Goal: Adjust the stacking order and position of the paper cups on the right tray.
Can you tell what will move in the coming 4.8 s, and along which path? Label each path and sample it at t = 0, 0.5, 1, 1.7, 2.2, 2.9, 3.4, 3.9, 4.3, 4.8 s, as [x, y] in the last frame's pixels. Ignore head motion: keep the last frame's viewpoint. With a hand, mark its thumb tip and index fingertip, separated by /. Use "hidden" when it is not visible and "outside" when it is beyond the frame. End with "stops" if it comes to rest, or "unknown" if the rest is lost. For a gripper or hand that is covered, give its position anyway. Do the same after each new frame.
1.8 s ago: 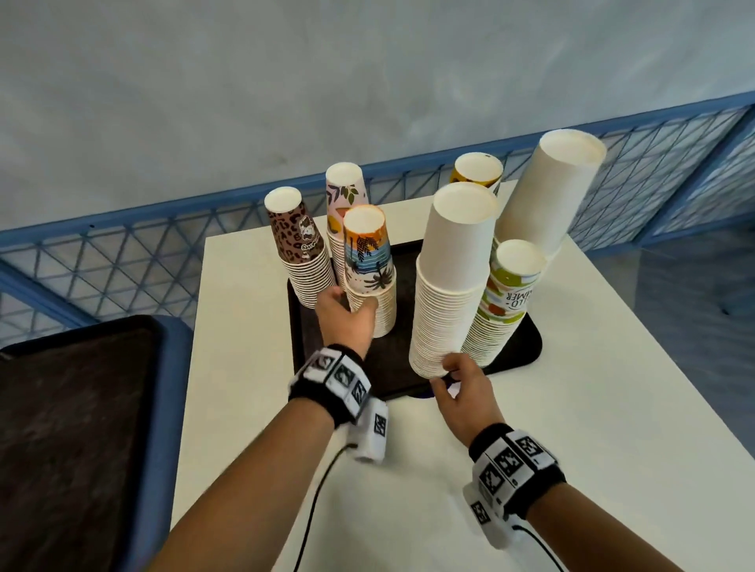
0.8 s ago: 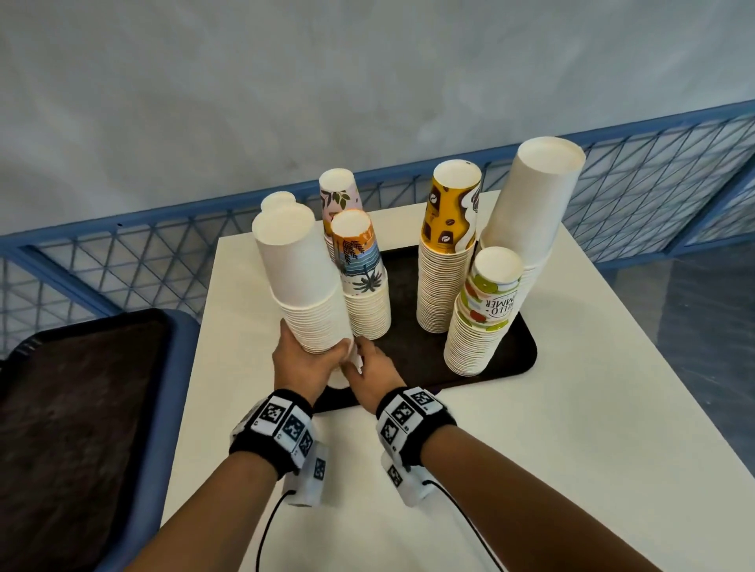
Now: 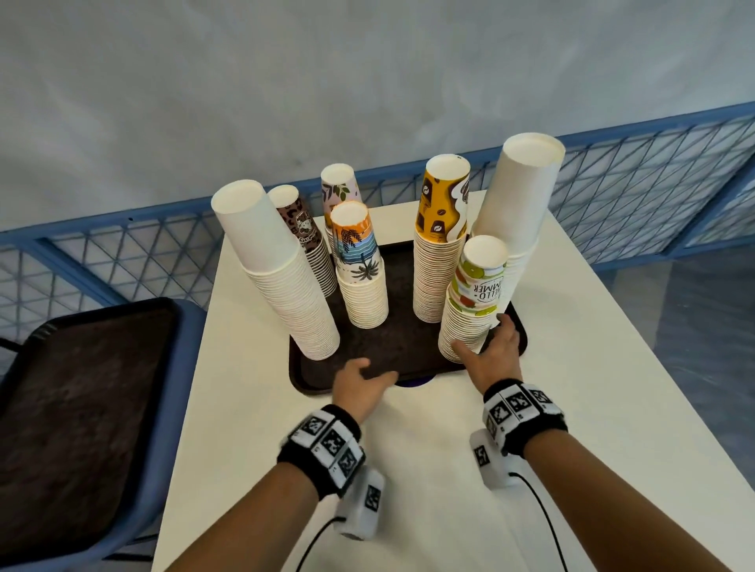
wide white paper cup stack: [513, 226] [513, 226] [513, 226] [513, 226] [504, 236] [483, 256] [472, 267] [469, 267] [451, 271] [435, 274]
green Hello Summer cup stack: [472, 300] [433, 300] [352, 313] [357, 307] stops
yellow coffee-print cup stack: [438, 241] [438, 241] [438, 241] [448, 236] [447, 237] [434, 263] [428, 263] [440, 225] [481, 156] [481, 156]
left hand: [394, 371]/[365, 359] [452, 331]/[414, 293] [378, 336]/[341, 304] [479, 277]/[419, 239] [466, 245]/[413, 224] [438, 276]/[390, 250] [430, 281]/[376, 259] [447, 252]/[398, 229] [477, 314]/[432, 260] [463, 308]/[407, 266]
right hand: [452, 345]/[499, 316] [418, 345]/[441, 310] [363, 365]/[382, 322] [477, 284]/[537, 239] [477, 286]/[511, 242] [462, 308]/[490, 254] [458, 322]/[479, 262] [457, 325]/[478, 264] [435, 319]/[454, 264] [467, 287]/[471, 249]

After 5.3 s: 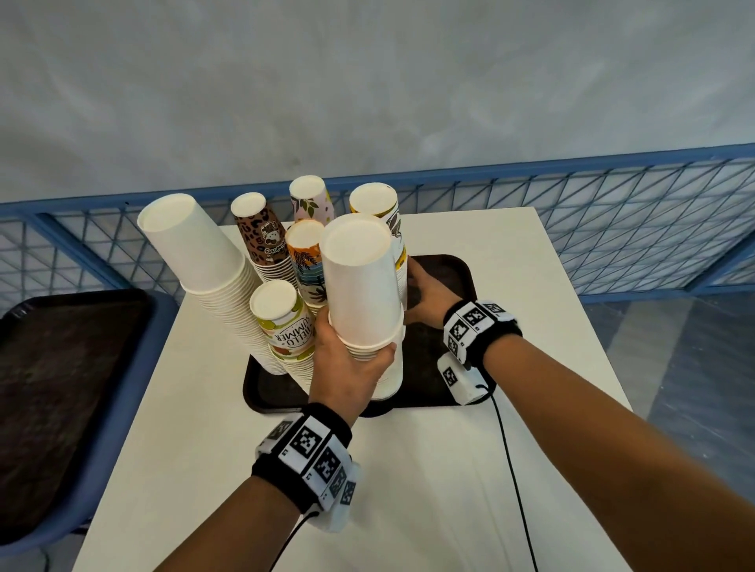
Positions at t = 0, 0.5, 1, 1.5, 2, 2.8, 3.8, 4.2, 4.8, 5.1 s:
wide white paper cup stack: [365, 307] [364, 306] [367, 301] [369, 304] [369, 301] [375, 282] stops
green Hello Summer cup stack: [289, 335] [289, 335] [289, 335] [289, 335] [298, 341] [321, 340] [327, 341] [324, 348] [316, 355] [404, 359]
yellow coffee-print cup stack: [385, 230] [389, 237] [441, 235] stops
left hand: [395, 346]/[341, 297] [396, 344]/[342, 296] [396, 338]/[344, 292] [349, 382]/[302, 367] [337, 355]/[286, 330] [354, 366]/[319, 331] [350, 381]/[326, 344] [351, 392]/[331, 350] [348, 396]/[335, 365] [435, 409]/[398, 356]
right hand: [387, 324]/[392, 254] [379, 309]/[392, 264] [431, 285]/[453, 247] [438, 329]/[460, 301] [359, 361]/[393, 296] [369, 345]/[404, 288] [306, 362]/[349, 318] [312, 372]/[348, 324] [310, 388]/[335, 332] [403, 393]/[424, 335]

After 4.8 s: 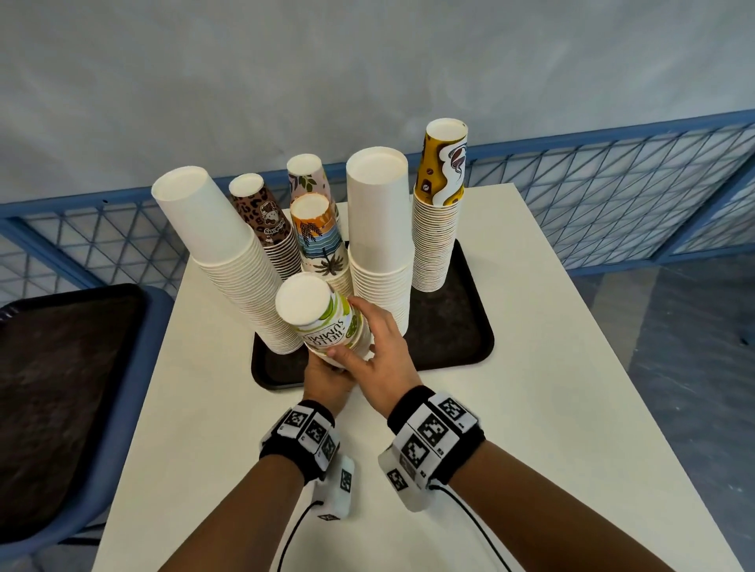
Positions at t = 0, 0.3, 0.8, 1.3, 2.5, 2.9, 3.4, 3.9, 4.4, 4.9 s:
wide white paper cup stack: [380, 245] [380, 245] [380, 245] [383, 244] [295, 267] stops
green Hello Summer cup stack: [327, 323] [412, 317] [446, 291] [446, 297] [446, 297] [391, 287] [385, 256] [390, 227] [398, 215] [397, 211]
yellow coffee-print cup stack: [438, 206] [438, 206] [438, 206] [438, 206] [438, 206] [438, 206] [435, 206] [449, 193] [448, 182] [447, 182]
left hand: [358, 364]/[342, 337] [443, 364]/[404, 320] [467, 338]/[427, 302] [415, 318]/[350, 298] [375, 366]/[330, 355] [436, 324]/[379, 300] [412, 283]/[376, 263] [416, 250]/[376, 235] [420, 239]/[383, 225] [418, 235]/[382, 220]
right hand: [329, 347]/[347, 295] [419, 340]/[433, 288] [458, 299]/[461, 266] [478, 324]/[476, 299] [418, 323]/[424, 273] [437, 262]/[463, 223] [418, 259]/[444, 215] [429, 245]/[455, 212] [432, 233]/[456, 203] [433, 251]/[456, 212]

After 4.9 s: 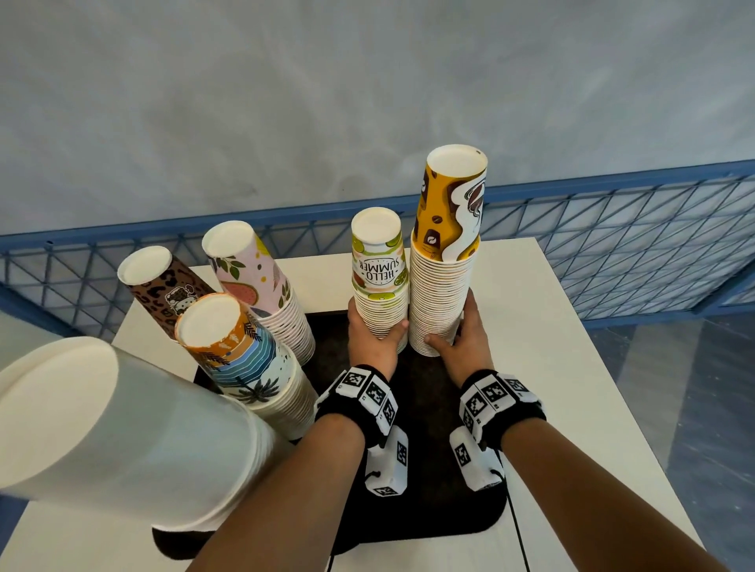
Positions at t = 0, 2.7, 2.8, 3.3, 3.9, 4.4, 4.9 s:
palm beach-print cup stack: [249, 366] [322, 316] [323, 317] [325, 305] [319, 288] [322, 295] [322, 295]
left hand: [405, 320]/[359, 294] [346, 315]/[270, 283] [357, 337]/[277, 308] [358, 345]/[302, 331] [354, 323]/[308, 333] [377, 398]/[335, 375] [212, 558]/outside
right hand: [425, 339]/[459, 286] [336, 371]/[354, 318] [363, 375]/[378, 329] [422, 342]/[473, 289] [431, 330]/[460, 296] [422, 374]/[446, 337] [256, 538]/[292, 410]

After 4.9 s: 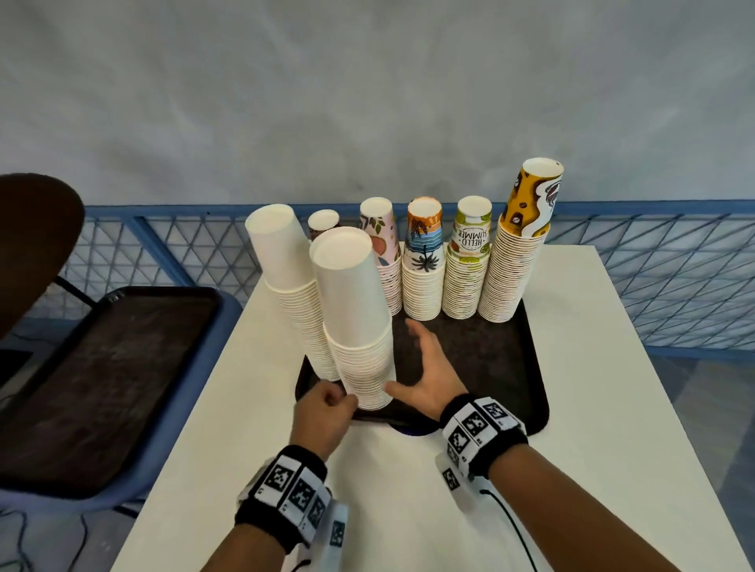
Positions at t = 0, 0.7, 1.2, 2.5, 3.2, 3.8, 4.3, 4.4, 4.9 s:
narrow white paper cup stack: [295, 295] [297, 294] [314, 283] [373, 277] [414, 274] stops
wide white paper cup stack: [355, 322] [356, 322] [395, 309] [498, 296] [521, 296] stops
leopard-print cup stack: [323, 222] [323, 222] [323, 222] [323, 222] [323, 222] [322, 254] [318, 290] [318, 295] [327, 303]
left hand: [351, 397]/[342, 404] [335, 335]/[296, 296] [342, 320]/[313, 291] [399, 324]/[368, 290] [380, 324]/[351, 298] [357, 270]/[314, 244] [341, 306]/[312, 285] [341, 314]/[315, 288] [337, 196]/[335, 183]
right hand: [382, 388]/[406, 321] [344, 377]/[387, 311] [383, 361]/[420, 305] [472, 347]/[517, 301] [488, 381]/[511, 373] [402, 341]/[450, 310] [399, 333]/[440, 301] stops

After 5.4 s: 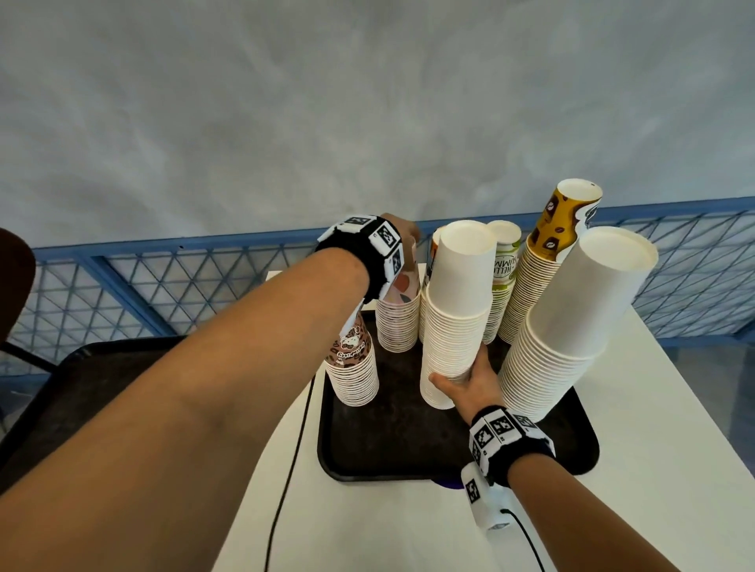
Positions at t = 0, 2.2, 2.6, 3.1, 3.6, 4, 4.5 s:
narrow white paper cup stack: [455, 316] [455, 316] [455, 316] [455, 314] [478, 307] [481, 302] [459, 279]
palm beach-print cup stack: [432, 257] [432, 257] [432, 257] [432, 257] [432, 257] [440, 277] [406, 288]
pink fruit-print cup stack: [399, 292] [346, 279] [350, 284] stops
left hand: [398, 284]/[407, 249] [324, 321]/[330, 294] [309, 391]/[312, 383] [421, 336]/[424, 327] [447, 325]/[407, 295] [452, 300]/[424, 284] [435, 312]/[382, 298]
right hand: [431, 378]/[464, 335] [376, 326]/[373, 313] [387, 386]/[382, 376] [430, 391]/[484, 347] [444, 360]/[494, 327] [444, 359]/[488, 321] [432, 337]/[472, 297]

